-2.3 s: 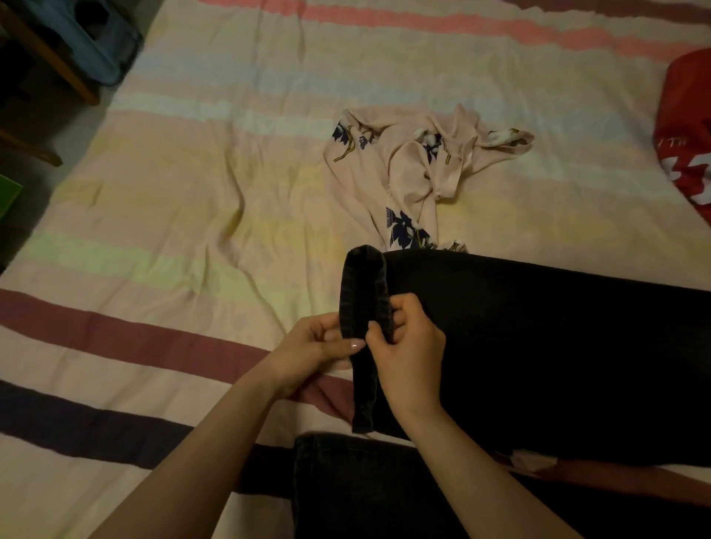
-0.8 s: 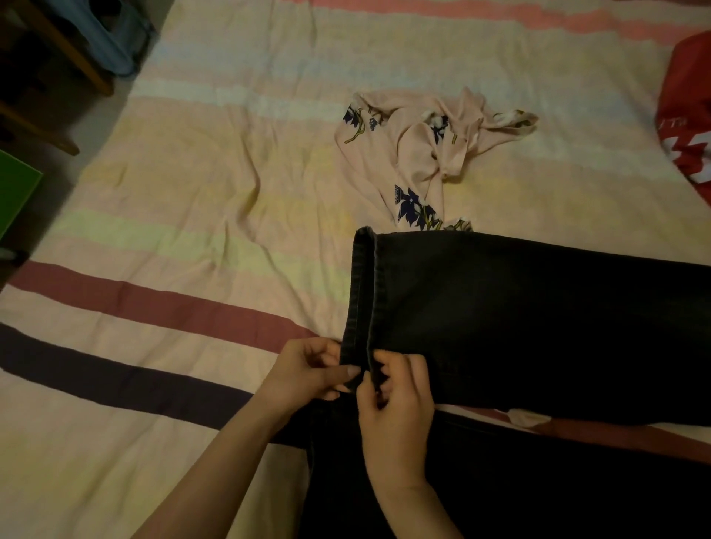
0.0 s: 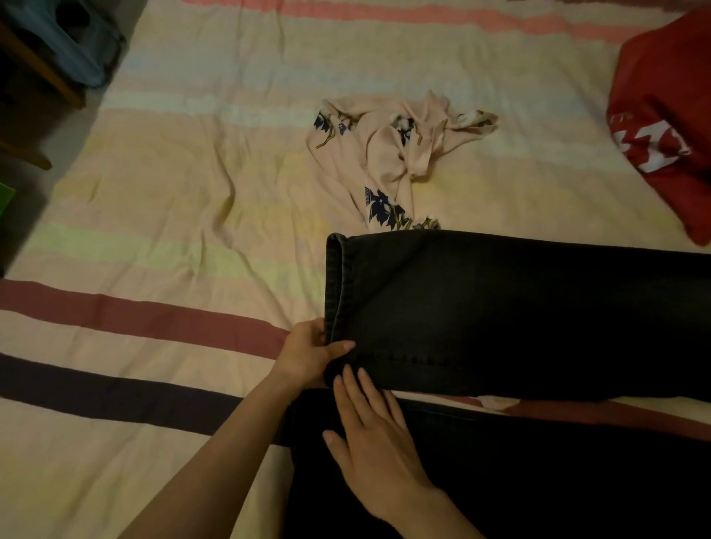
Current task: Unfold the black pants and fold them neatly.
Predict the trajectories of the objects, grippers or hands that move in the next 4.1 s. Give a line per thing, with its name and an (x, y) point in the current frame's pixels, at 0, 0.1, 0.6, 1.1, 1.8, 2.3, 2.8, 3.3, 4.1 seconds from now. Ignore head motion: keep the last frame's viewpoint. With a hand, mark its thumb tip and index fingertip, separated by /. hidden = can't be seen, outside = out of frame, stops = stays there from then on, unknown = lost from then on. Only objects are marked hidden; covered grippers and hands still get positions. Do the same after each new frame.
black pants: (544, 378) (550, 382) (564, 386) (623, 388) (620, 418) (632, 429) outside outside outside
left hand: (351, 342)/(355, 331) (343, 343)/(351, 331) (320, 357)/(314, 314) (439, 338)/(426, 268) (452, 370)/(442, 292) (462, 408)/(511, 361) outside outside outside
right hand: (326, 426)/(335, 369) (333, 416)/(343, 359) (398, 392)/(403, 338) (685, 402)/outside outside outside outside outside outside

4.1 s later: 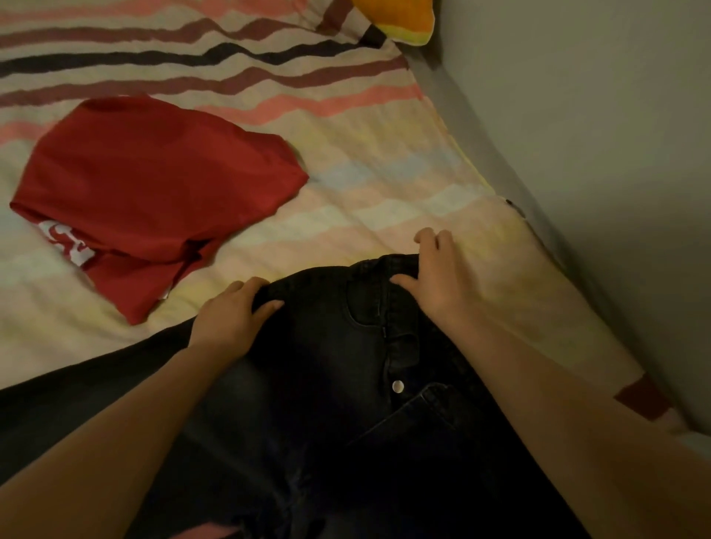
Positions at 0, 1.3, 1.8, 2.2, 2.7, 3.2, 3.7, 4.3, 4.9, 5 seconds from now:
black pants: (300, 422) (331, 400) (328, 394) (309, 416) outside outside outside outside outside outside
left hand: (280, 297)/(268, 281) (306, 265)/(300, 266) (307, 272)/(301, 269) (271, 299)/(269, 293) outside/(348, 526) outside outside outside/(414, 468) outside outside
right hand: (393, 273)/(416, 241) (437, 350)/(453, 348) (433, 293)/(440, 274) (398, 261)/(386, 250) (510, 453)/(507, 430) outside outside/(538, 534) outside/(464, 454) outside/(412, 509) outside

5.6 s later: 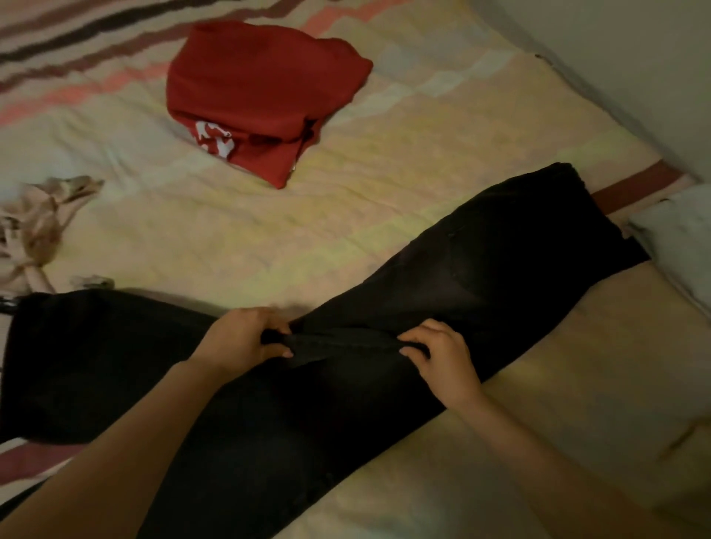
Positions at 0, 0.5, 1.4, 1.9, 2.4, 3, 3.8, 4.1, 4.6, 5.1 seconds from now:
black pants: (311, 367) (304, 391) (317, 396) (295, 409) (284, 439) (267, 448) (234, 473) (231, 472) (212, 487) (161, 526)
left hand: (291, 353)/(292, 342) (295, 477)/(292, 477) (211, 421)/(232, 395) (130, 422)/(176, 391) (83, 520)/(98, 501) outside outside outside outside outside
right hand: (402, 347)/(399, 336) (431, 403)/(427, 400) (248, 456)/(256, 427) (218, 466)/(211, 456) (197, 535)/(193, 518) outside outside/(124, 514) (214, 512)/(233, 448) (148, 475)/(146, 415) outside/(4, 507)

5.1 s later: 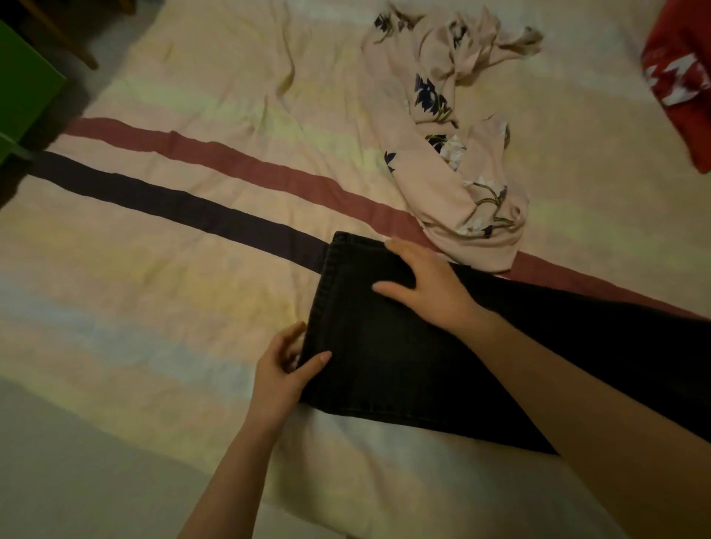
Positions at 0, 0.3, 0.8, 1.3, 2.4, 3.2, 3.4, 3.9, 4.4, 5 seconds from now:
black pants: (505, 356) (455, 358) (514, 367) outside outside (659, 388) (660, 393) outside outside outside
left hand: (330, 354)/(309, 322) (327, 383)/(312, 355) (355, 385)/(348, 360) (670, 460)/(643, 422) (633, 421)/(575, 357) (517, 411)/(482, 379) (518, 420)/(491, 391) outside/(611, 423) outside outside
right hand: (373, 283)/(384, 238) (335, 264)/(320, 232) (401, 241)/(376, 227) (660, 301)/(635, 281) (606, 354)/(608, 289) (500, 296)/(470, 276) (514, 291)/(485, 274) (622, 272)/(597, 269) outside outside

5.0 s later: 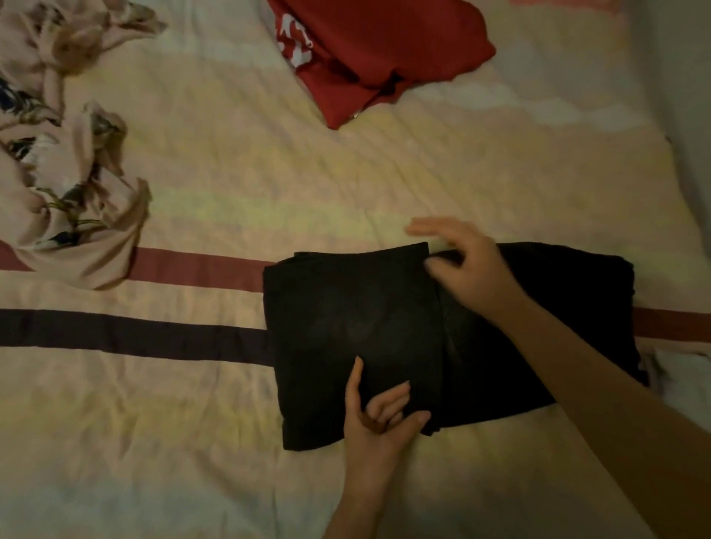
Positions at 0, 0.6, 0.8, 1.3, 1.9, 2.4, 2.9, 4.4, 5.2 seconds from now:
black pants: (450, 339) (456, 341) (452, 340) (429, 347) (228, 374) (144, 389) (127, 398) (327, 375) (336, 353)
left hand: (443, 432)/(369, 355) (343, 403)/(319, 333) (331, 393)/(305, 326) (305, 390)/(292, 312) (25, 433)/(3, 354) (3, 458)/outside (0, 470)/(1, 444) (354, 412)/(327, 355) (330, 366)/(312, 318)
right hand: (426, 258)/(403, 229) (391, 336)/(408, 274) (374, 361)/(389, 290) (337, 382)/(361, 303) (109, 419)/(128, 343) (3, 333)/(9, 295) (31, 328)/(3, 327) (393, 319)/(377, 280) (340, 337)/(359, 289)

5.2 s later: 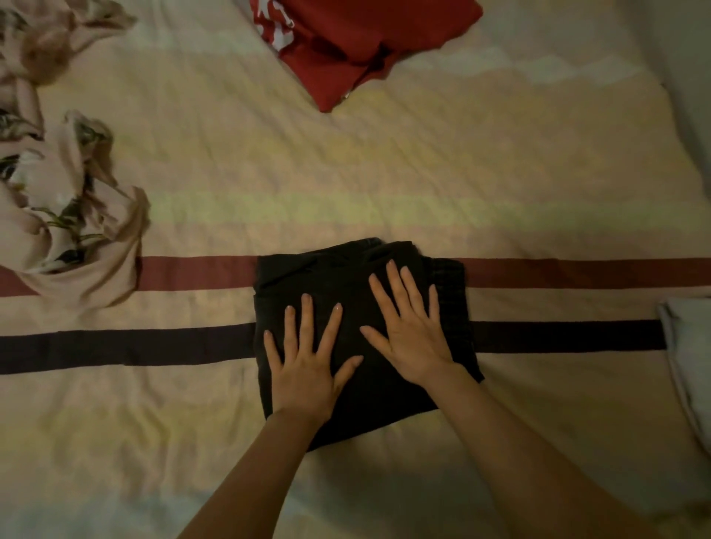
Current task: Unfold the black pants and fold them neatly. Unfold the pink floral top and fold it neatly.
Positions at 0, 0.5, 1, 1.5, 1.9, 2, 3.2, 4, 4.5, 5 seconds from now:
black pants: (361, 339) (355, 342) (351, 351) (307, 378) (412, 367) (481, 355) (660, 390) outside (706, 318) (706, 318)
left hand: (357, 352)/(332, 307) (326, 382)/(294, 317) (301, 399)/(284, 329) (247, 418)/(243, 332) (430, 438)/(455, 292) (579, 428)/(606, 269) outside outside unknown
right hand: (363, 323)/(376, 273) (377, 337)/(412, 275) (390, 360)/(443, 276) (353, 418)/(413, 349) (557, 488)/(668, 424) (698, 509)/outside outside outside unknown

